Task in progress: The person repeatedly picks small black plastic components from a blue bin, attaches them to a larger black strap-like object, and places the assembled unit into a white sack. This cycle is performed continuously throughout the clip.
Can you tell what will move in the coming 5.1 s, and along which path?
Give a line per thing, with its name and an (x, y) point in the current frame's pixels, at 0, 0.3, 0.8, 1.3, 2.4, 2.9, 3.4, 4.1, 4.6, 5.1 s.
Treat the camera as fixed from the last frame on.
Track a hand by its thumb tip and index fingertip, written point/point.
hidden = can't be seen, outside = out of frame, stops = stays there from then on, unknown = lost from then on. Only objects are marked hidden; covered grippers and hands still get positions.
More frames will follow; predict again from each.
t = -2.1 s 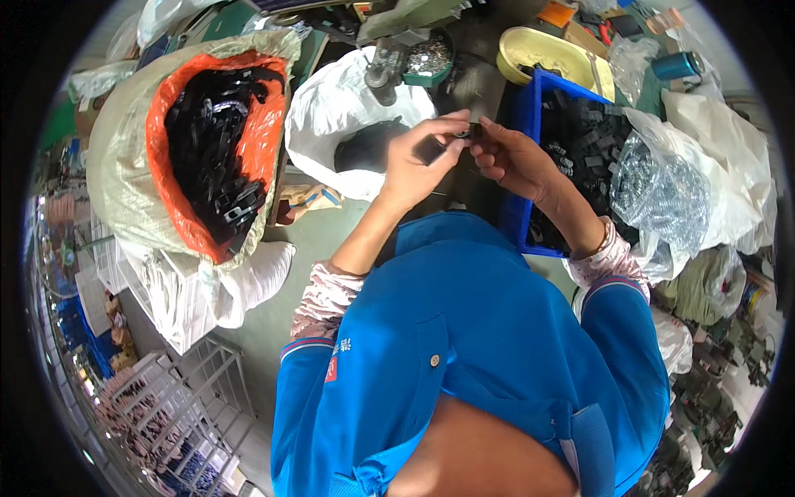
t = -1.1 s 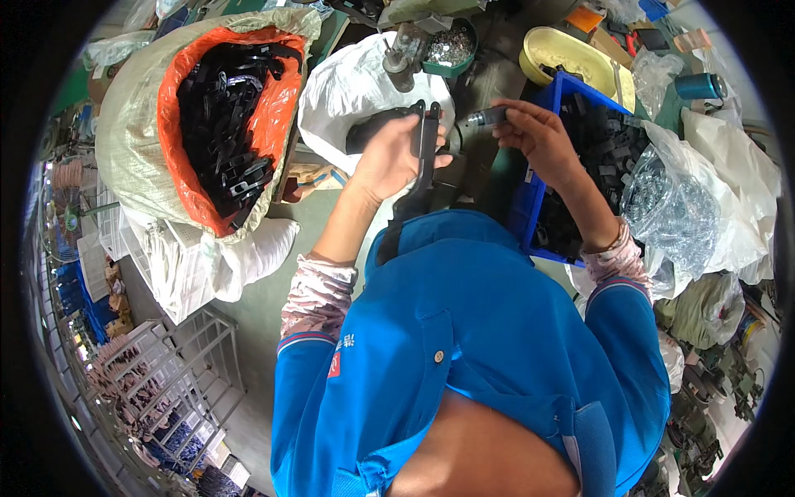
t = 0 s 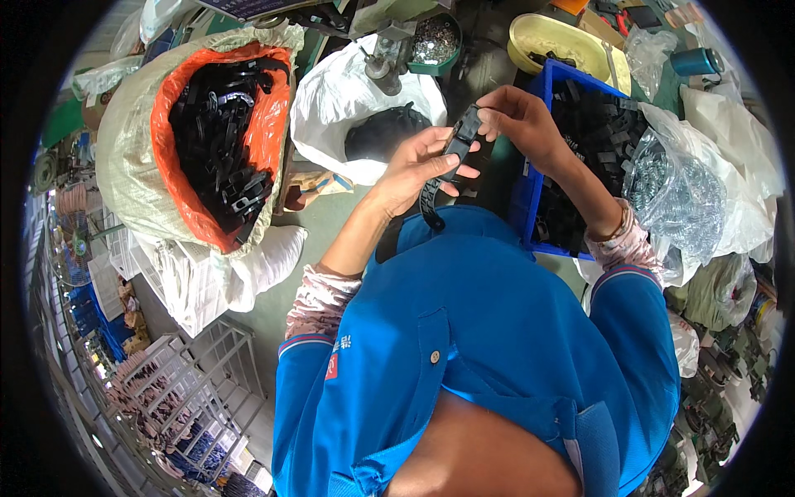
black curved plastic strap: (447, 162) (457, 146) (451, 142) (426, 134) (366, 96) (359, 87) (368, 64) (363, 63) (360, 59) hidden
black curved plastic strap: hidden hidden hidden hidden (266, 65) (266, 65) (266, 65) (266, 65) (266, 65) (291, 67)
black plastic buckle piece: hidden hidden hidden (541, 67) (408, 77) (396, 74) (397, 63) (398, 59) (392, 51) hidden
left hand: (457, 155)/(464, 138) (467, 145)/(460, 122) (462, 140)/(447, 147) (437, 134)/(423, 144) (373, 112)/(358, 111) (353, 104)/(365, 70) (359, 79)/(364, 58) (355, 79)/(349, 70) (352, 80)/(349, 64) (279, 71)/(285, 54)
right hand: (483, 116)/(476, 109) (486, 126)/(477, 121) (549, 108)/(542, 100) (549, 55)/(549, 48) (423, 79)/(418, 70) (396, 84)/(392, 66) (406, 70)/(402, 59) (451, 66)/(451, 51) (463, 61)/(462, 49) (466, 62)/(467, 61)

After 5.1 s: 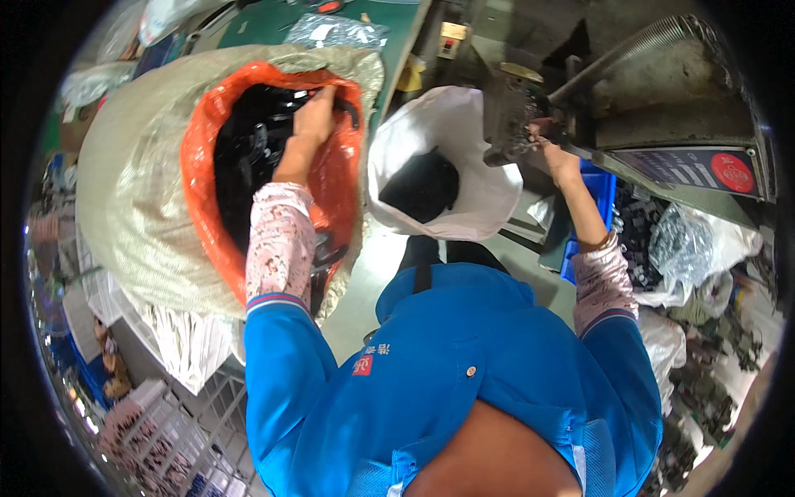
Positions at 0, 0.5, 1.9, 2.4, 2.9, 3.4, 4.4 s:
black curved plastic strap: (345, 107) (301, 129) (615, 227) (632, 239) (634, 243) (627, 242) (563, 211)
small metal spring: hidden hidden hidden (630, 235) (635, 240) (617, 229) (568, 203)
left hand: (327, 109)/(334, 89) (293, 128)/(295, 101) (608, 233)/(607, 218) (627, 246)/(626, 235) (628, 249)/(631, 233) (621, 244)/(622, 225) (570, 206)/(564, 202)
right hand: (538, 131)/(537, 130) (521, 137)/(522, 141) (615, 244)/(614, 243) (638, 235)/(633, 236) (642, 244)/(637, 242) (627, 243)/(627, 235) (595, 210)/(587, 190)

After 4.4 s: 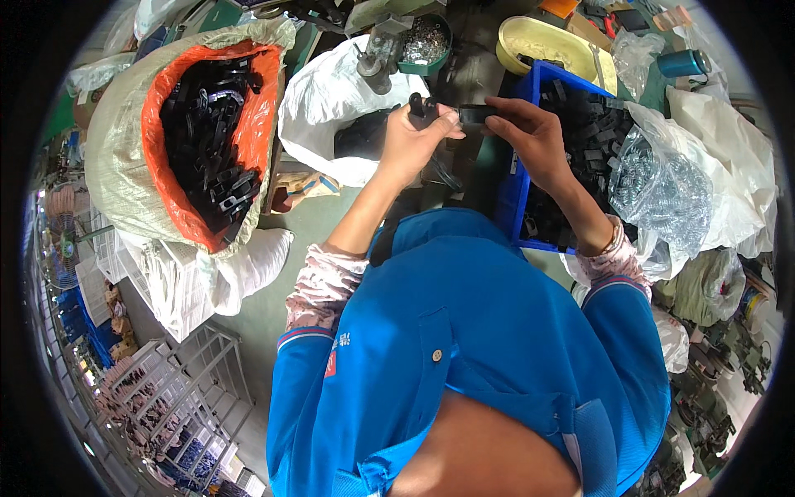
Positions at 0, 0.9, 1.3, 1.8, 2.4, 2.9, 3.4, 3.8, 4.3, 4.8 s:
black curved plastic strap: (422, 114) (437, 165) (443, 164) (449, 157) (460, 135) (422, 125) (399, 95) (363, 97) (357, 81) (358, 59)
black plastic buckle piece: hidden hidden hidden hidden hidden hidden (459, 78) (412, 79) (392, 71) (386, 59)
small metal spring: (455, 116) (461, 131) hidden hidden hidden hidden hidden hidden hidden hidden
left hand: (455, 117)/(452, 116) (448, 157)/(456, 132) (457, 157)/(464, 134) (467, 147)/(472, 133) (475, 137)/(459, 135) (441, 128)/(424, 136) (406, 112)/(386, 116) (369, 112)/(347, 111) (349, 99)/(356, 76) (349, 74)/(339, 63)
right hand: (493, 121)/(486, 102) (491, 113)/(481, 101) (489, 117)/(482, 107) (489, 118)/(487, 111) (516, 116)/(502, 107) (546, 56)/(542, 47) (474, 65)/(461, 65) (422, 82)/(419, 69) (391, 77)/(386, 63) (394, 63)/(392, 49)

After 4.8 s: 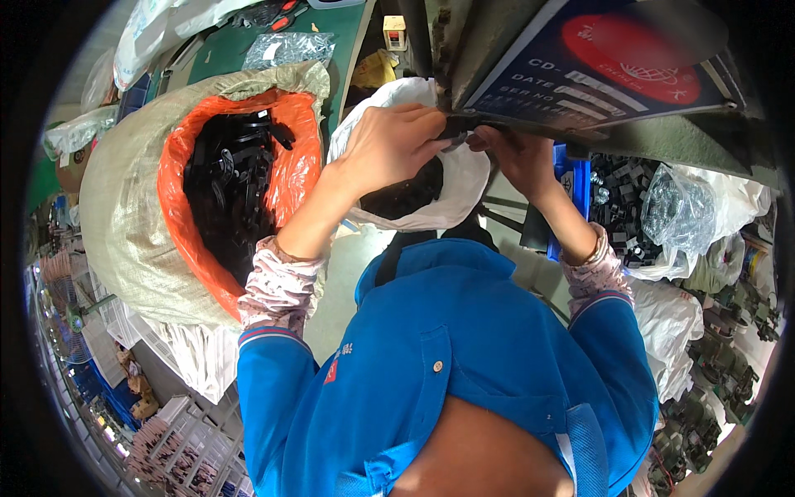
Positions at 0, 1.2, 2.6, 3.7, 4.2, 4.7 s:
black curved plastic strap: hidden hidden (193, 157) (594, 201) (583, 188) (577, 189)
left hand: (439, 144)/(428, 132) (426, 146)/(423, 128) (169, 179)/(176, 163) (605, 222)/(603, 215) (598, 209)/(598, 203) (598, 208)/(596, 200)
right hand: (483, 132)/(479, 116) (484, 100)/(479, 88) (521, 175)/(521, 165) (611, 223)/(607, 217) (624, 227)/(627, 218) (629, 229)/(638, 220)

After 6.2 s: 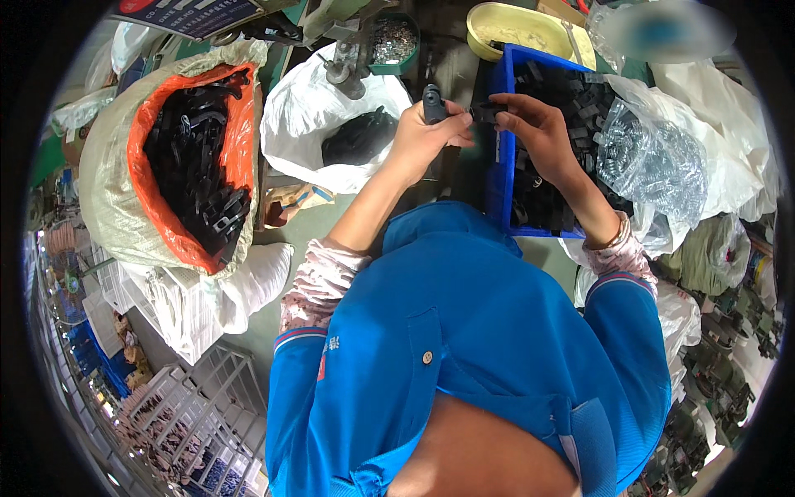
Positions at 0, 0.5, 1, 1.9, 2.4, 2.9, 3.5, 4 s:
black curved plastic strap: (434, 107) (440, 149) (444, 159) (450, 131) (433, 137) (378, 128) (372, 101) (339, 97)
small black plastic cap: (487, 114) (493, 95) (478, 104) (476, 110) hidden hidden hidden hidden
black plastic buckle piece: hidden hidden hidden hidden hidden (490, 15) (401, 93) (386, 80)
left hand: (466, 117)/(462, 112) (440, 122)/(453, 108) (459, 145)/(467, 119) (471, 134)/(454, 118) (453, 141)/(436, 147) (388, 128)/(372, 140) (378, 106)/(368, 114) (341, 113)/(327, 119)
right hand: (500, 116)/(491, 99) (513, 85)/(498, 77) (493, 93)/(483, 82) (492, 123)/(482, 113) (506, 29)/(508, 29) (502, 9)/(501, 13) (399, 103)/(391, 77) (402, 71)/(390, 67)

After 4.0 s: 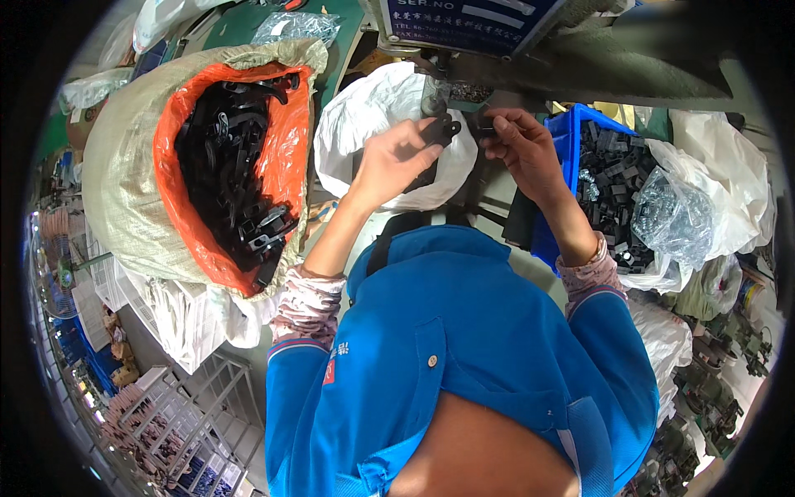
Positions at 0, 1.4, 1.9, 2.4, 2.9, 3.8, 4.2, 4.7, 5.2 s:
black curved plastic strap: (435, 133) (420, 102) (417, 99) (397, 141) (394, 218) (413, 209) (422, 233) (410, 231) (409, 234)
black plastic buckle piece: (486, 127) (466, 101) (463, 98) (426, 130) (412, 187) (425, 191) (439, 204) (425, 206) (427, 202)
left hand: (435, 151)/(419, 154) (415, 114)/(411, 100) (410, 115)/(403, 100) (386, 158)/(380, 156) (386, 217)/(391, 223) (419, 212)/(417, 221) (413, 232)/(419, 240) (402, 226)/(406, 238) (397, 224)/(408, 226)
right hand: (505, 124)/(489, 114) (460, 106)/(458, 100) (458, 105)/(457, 93) (438, 123)/(435, 122) (395, 161)/(419, 191) (410, 171)/(432, 183) (427, 173)/(444, 206) (425, 193)/(442, 201) (419, 188)/(439, 201)

